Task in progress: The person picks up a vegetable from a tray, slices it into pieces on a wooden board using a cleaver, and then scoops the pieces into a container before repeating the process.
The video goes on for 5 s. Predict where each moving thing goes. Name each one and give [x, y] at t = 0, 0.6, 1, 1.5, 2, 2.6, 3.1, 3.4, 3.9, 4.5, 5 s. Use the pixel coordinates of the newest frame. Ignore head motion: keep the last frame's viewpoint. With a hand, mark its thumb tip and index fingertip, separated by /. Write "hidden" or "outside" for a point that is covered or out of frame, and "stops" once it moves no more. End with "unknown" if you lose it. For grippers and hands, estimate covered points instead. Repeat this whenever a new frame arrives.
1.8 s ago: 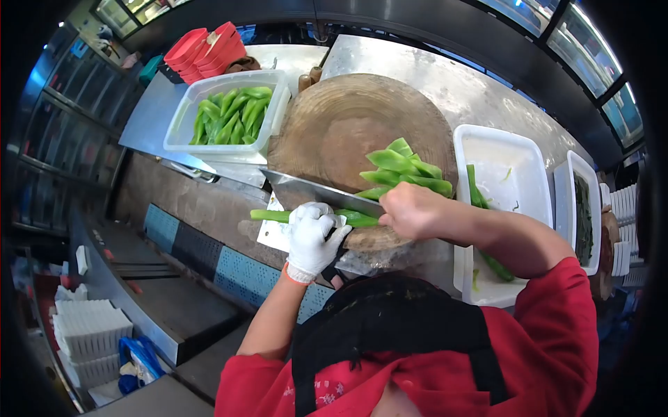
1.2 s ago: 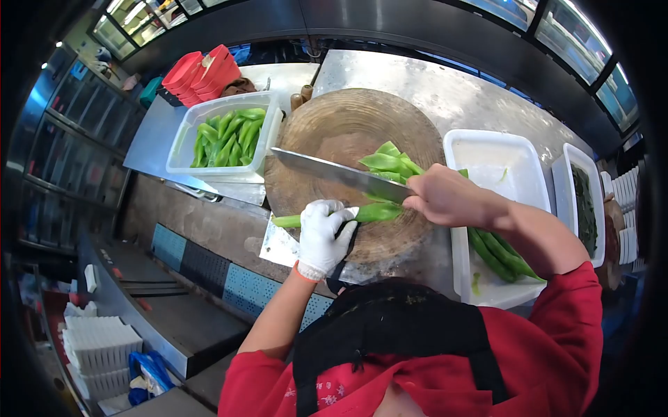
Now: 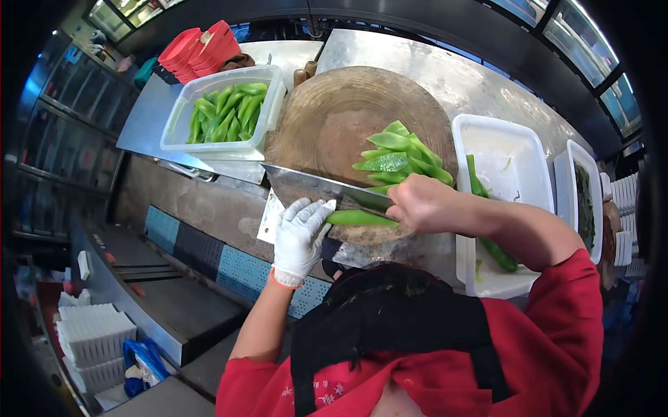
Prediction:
steel cleaver: [334, 191] [332, 191] [336, 190] [313, 201] [484, 160] [400, 238] [341, 204] [243, 141] [395, 203] [423, 203] [353, 197]
pile of green vegetable slices: [402, 160] [402, 160] [402, 160] [402, 160] [411, 172] [412, 163] [349, 122] [222, 79] [215, 108] hidden hidden
small bunch of green vegetable slices: hidden hidden hidden hidden hidden hidden [358, 112] [358, 112] [358, 112] [426, 137] [353, 120]
left hand: [327, 226]/[332, 205] [342, 217]/[337, 217] [329, 222]/[333, 210] [338, 228]/[340, 223] [394, 231]/[424, 189] [400, 205]/[433, 164] [357, 151]/[366, 97] [246, 102]/[231, 56] [331, 110]/[330, 74] [418, 163]/[448, 134] [364, 147]/[376, 119]
right hand: [391, 216]/[405, 213] [388, 215]/[403, 211] [401, 213]/[415, 209] [368, 222]/[382, 216] [494, 224]/[490, 225] [385, 272]/[385, 277] [338, 235]/[342, 240] [252, 173]/[258, 176] [382, 266]/[383, 268] [403, 236]/[406, 241] [346, 230]/[352, 235]

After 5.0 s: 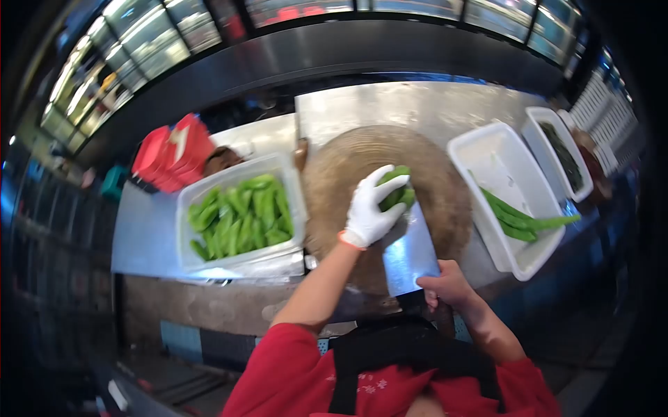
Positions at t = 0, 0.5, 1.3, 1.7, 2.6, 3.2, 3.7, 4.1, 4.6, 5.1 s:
steel cleaver: [409, 252] [332, 219] [588, 252] [576, 180] [437, 181] [430, 174] [424, 193] [422, 192] [413, 205] [402, 224]
long green vegetable stalk: [529, 222] [529, 222] [531, 216] [547, 113] [418, 213] [404, 207] [392, 210] [397, 224] [397, 234] [389, 245]
small bunch of green vegetable slices: [396, 189] [241, 203] hidden hidden hidden hidden hidden hidden hidden hidden
left hand: [401, 206]/[405, 179] [245, 186]/[235, 172] [527, 228]/[526, 216] [533, 77]/[521, 74] [422, 228]/[410, 210] [421, 214]/[420, 191] [423, 210]/[417, 200] [427, 225]/[423, 221] [429, 232]/[423, 225] [424, 243]/[423, 236]
right hand: [416, 281]/[422, 283] [365, 265]/[372, 270] [578, 282]/[578, 284] [578, 217]/[577, 218] [488, 173]/[492, 170] [482, 171]/[487, 167] [480, 182]/[484, 176] [477, 190]/[479, 185] [468, 204]/[470, 201] [456, 227]/[461, 219]

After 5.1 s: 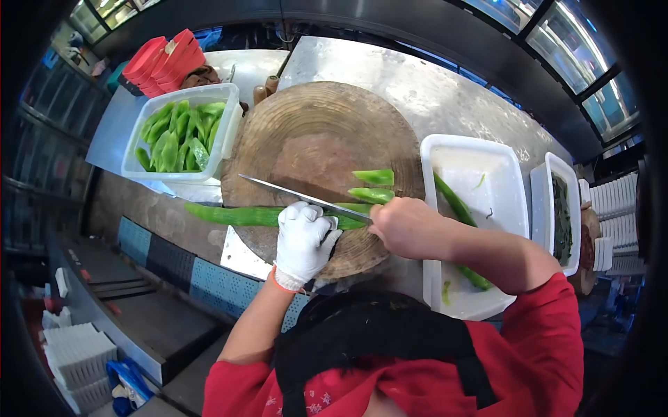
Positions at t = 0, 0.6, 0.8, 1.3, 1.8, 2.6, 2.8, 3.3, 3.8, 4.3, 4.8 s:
steel cleaver: [313, 200] [351, 168] [349, 185] [312, 193] [292, 210] [313, 199] [295, 211] [295, 222] [304, 213] [315, 187] [286, 210]
long green vegetable stalk: [280, 216] [288, 208] [285, 215] [278, 220] [266, 239] [280, 229] [274, 234] [270, 247] [280, 246] [291, 227] [273, 233]
left hand: [335, 231]/[332, 223] [327, 216]/[329, 198] [330, 223]/[328, 216] [312, 220]/[302, 211] [316, 247]/[311, 245] [315, 235]/[314, 226] [317, 240]/[314, 239] [298, 262]/[291, 260] [273, 261]/[279, 232] [297, 236]/[291, 232] [283, 237]/[275, 223]
right hand: [376, 233]/[389, 227] [409, 201]/[420, 200] [416, 215]/[427, 213] [374, 223]/[386, 217] [354, 235]/[372, 230] [389, 225]/[402, 222] [368, 233]/[379, 231] [368, 245]/[385, 239] [367, 232]/[377, 225] [373, 220]/[388, 213] [344, 235]/[361, 231]

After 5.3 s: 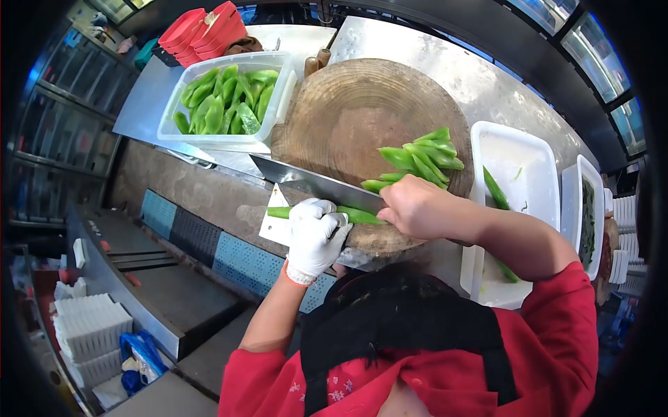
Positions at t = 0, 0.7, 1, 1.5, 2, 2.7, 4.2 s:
steel cleaver: [324, 187] [358, 183] [323, 188] [349, 185] [314, 194] [474, 226] [311, 165]
long green vegetable stalk: [325, 214] [348, 210] [339, 216] [358, 208] [350, 215] hidden hidden
pile of green vegetable slices: [420, 162] [420, 162] [420, 162] [420, 162] [420, 162] [410, 180] [237, 96]
left hand: [348, 229]/[343, 223] [356, 219]/[355, 220] [350, 226]/[352, 225] [338, 215]/[342, 209] [332, 223]/[337, 222] [379, 233]/[413, 178] [245, 97]/[239, 59]
right hand: [382, 218]/[396, 212] [427, 217]/[441, 215] [383, 219]/[399, 216] [414, 217]/[433, 214] [374, 220]/[388, 216] [471, 281]/[470, 282] [327, 228]/[334, 232]

